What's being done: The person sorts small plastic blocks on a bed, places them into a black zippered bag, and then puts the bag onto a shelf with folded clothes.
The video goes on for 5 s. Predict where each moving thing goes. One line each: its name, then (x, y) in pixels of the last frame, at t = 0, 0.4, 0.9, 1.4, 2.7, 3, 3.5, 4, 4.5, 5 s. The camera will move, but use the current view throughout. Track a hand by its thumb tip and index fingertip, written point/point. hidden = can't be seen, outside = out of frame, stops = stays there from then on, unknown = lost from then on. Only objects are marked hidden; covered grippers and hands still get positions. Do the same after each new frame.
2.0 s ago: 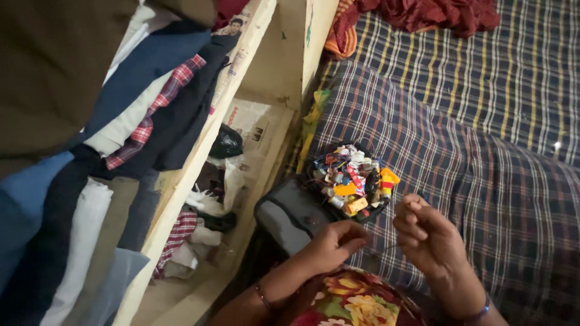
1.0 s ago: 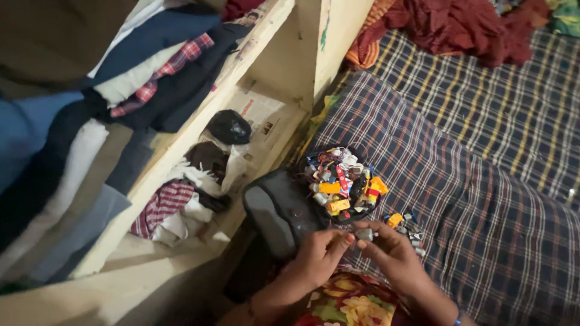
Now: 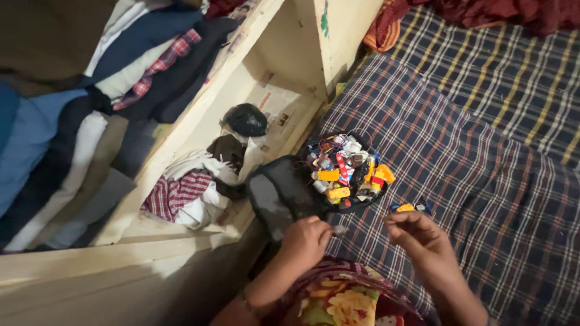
yellow plastic block: (405, 208) (405, 208) (405, 208) (403, 216) (404, 220) (410, 218) (387, 225) (380, 222) (343, 158) (344, 156)
small blue and red piece: hidden hidden hidden hidden (366, 238) (337, 180) hidden hidden hidden hidden
left hand: (331, 230)/(328, 232) (337, 165)/(335, 158) (351, 241)/(348, 240) (354, 254)/(344, 240) (367, 224)/(372, 225) (339, 185)/(335, 169) (382, 227)/(385, 210) (377, 222)/(373, 210) (341, 171)/(334, 158) (354, 250)/(356, 226)
right hand: (394, 230)/(390, 219) (428, 225)/(427, 217) (422, 221)/(425, 212) (410, 222)/(405, 206) (412, 224)/(399, 219) (418, 222)/(408, 219) (399, 226)/(385, 226) (401, 225)/(387, 224) (430, 217)/(422, 215) (414, 211)/(425, 194)

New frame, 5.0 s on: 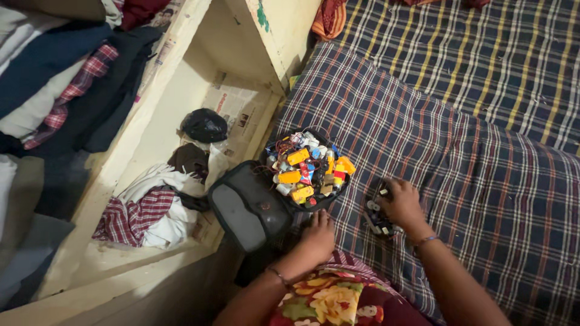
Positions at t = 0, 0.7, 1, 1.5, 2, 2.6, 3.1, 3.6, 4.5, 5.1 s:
small silver block: hidden (422, 191) (420, 196) (417, 203) (410, 195) (415, 196) (411, 192) (411, 194) (412, 196) (407, 189)
left hand: (328, 244)/(329, 220) (328, 239)/(329, 214) (338, 248)/(332, 213) (340, 242)/(333, 214) (330, 237)/(329, 211) (332, 238)/(331, 212) (334, 247)/(331, 213) (336, 245)/(331, 212) (333, 241)/(335, 213) (337, 241)/(336, 210)
right hand: (382, 197)/(391, 179) (433, 183)/(423, 183) (405, 192)/(406, 198) (420, 196)/(416, 204) (411, 190)/(409, 191) (421, 191)/(415, 200) (419, 195)/(411, 192) (439, 188)/(431, 200) (426, 193)/(416, 200) (389, 205)/(392, 202)

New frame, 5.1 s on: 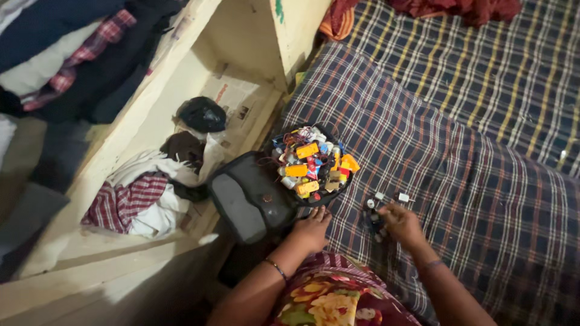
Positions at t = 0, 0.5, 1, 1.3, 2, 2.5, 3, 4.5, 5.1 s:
small blue and white piece: hidden hidden (399, 204) (400, 205) (399, 197) (397, 192) (364, 175) hidden hidden
right hand: (381, 211)/(382, 209) (360, 224)/(369, 207) (410, 195)/(396, 201) (407, 197)/(396, 197) (380, 207)/(389, 203) (402, 203)/(402, 212) (367, 177)/(367, 185) (367, 210)/(369, 197) (397, 206)/(400, 193)

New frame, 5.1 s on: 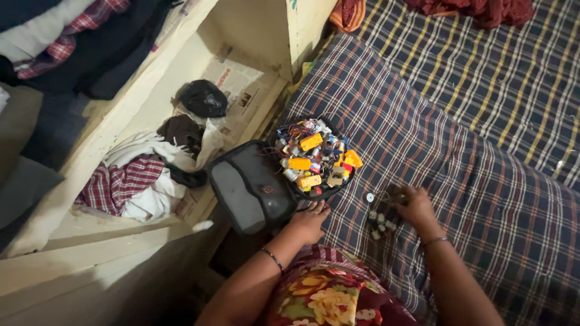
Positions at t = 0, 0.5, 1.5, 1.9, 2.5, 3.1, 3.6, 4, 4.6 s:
handful of small grey motors: (381, 225) (381, 225) (381, 225) (381, 225) (381, 225) (375, 217) (399, 213) (402, 208) (391, 216)
right hand: (397, 205)/(401, 192) (369, 203)/(378, 183) (310, 166)/(310, 148) (367, 154)/(364, 147) (378, 206)/(376, 201) (369, 228)/(375, 209) (410, 211)/(399, 197) (443, 195)/(404, 188) (400, 202)/(389, 202)

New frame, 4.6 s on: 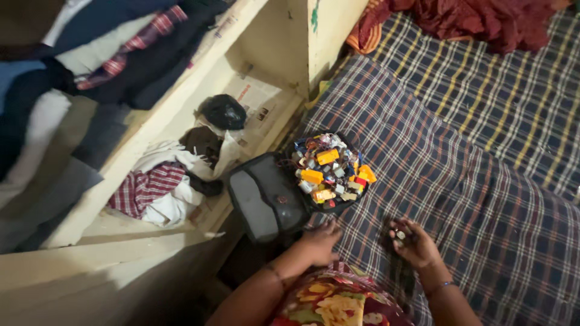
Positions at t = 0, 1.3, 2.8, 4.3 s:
black zippered case: (295, 186) (306, 189) (326, 185) (331, 170)
left hand: (336, 258)/(339, 229) (283, 217)/(271, 204) (342, 212)/(327, 173) (323, 217)/(322, 226)
right hand: (410, 221)/(399, 220) (360, 148)/(345, 151) (370, 197)/(347, 200) (347, 171)/(332, 177)

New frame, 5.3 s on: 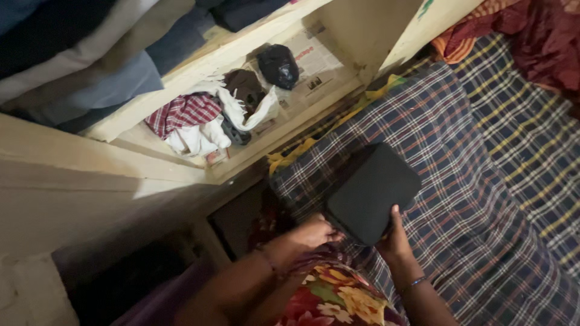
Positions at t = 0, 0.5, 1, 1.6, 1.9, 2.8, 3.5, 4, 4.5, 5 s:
black zippered case: (373, 193) (381, 188) (389, 212) (387, 219) (383, 227) (388, 244) (389, 236) (369, 232) (365, 234) (371, 231)
left hand: (340, 228)/(345, 227) (356, 207)/(355, 220) (365, 240)/(354, 247) (359, 184)/(366, 174) (360, 181)/(366, 177) (413, 192)/(408, 190) (368, 193)/(369, 192) (343, 184)/(341, 184) (344, 194)/(337, 191) (365, 204)/(353, 205)
right hand: (397, 206)/(377, 202) (396, 202)/(393, 201) (407, 225)/(402, 218) (405, 230)/(406, 228) (402, 237)/(405, 231) (395, 261)/(403, 249) (393, 262)/(428, 236) (373, 257)/(404, 233) (365, 261)/(401, 232) (364, 260)/(386, 235)

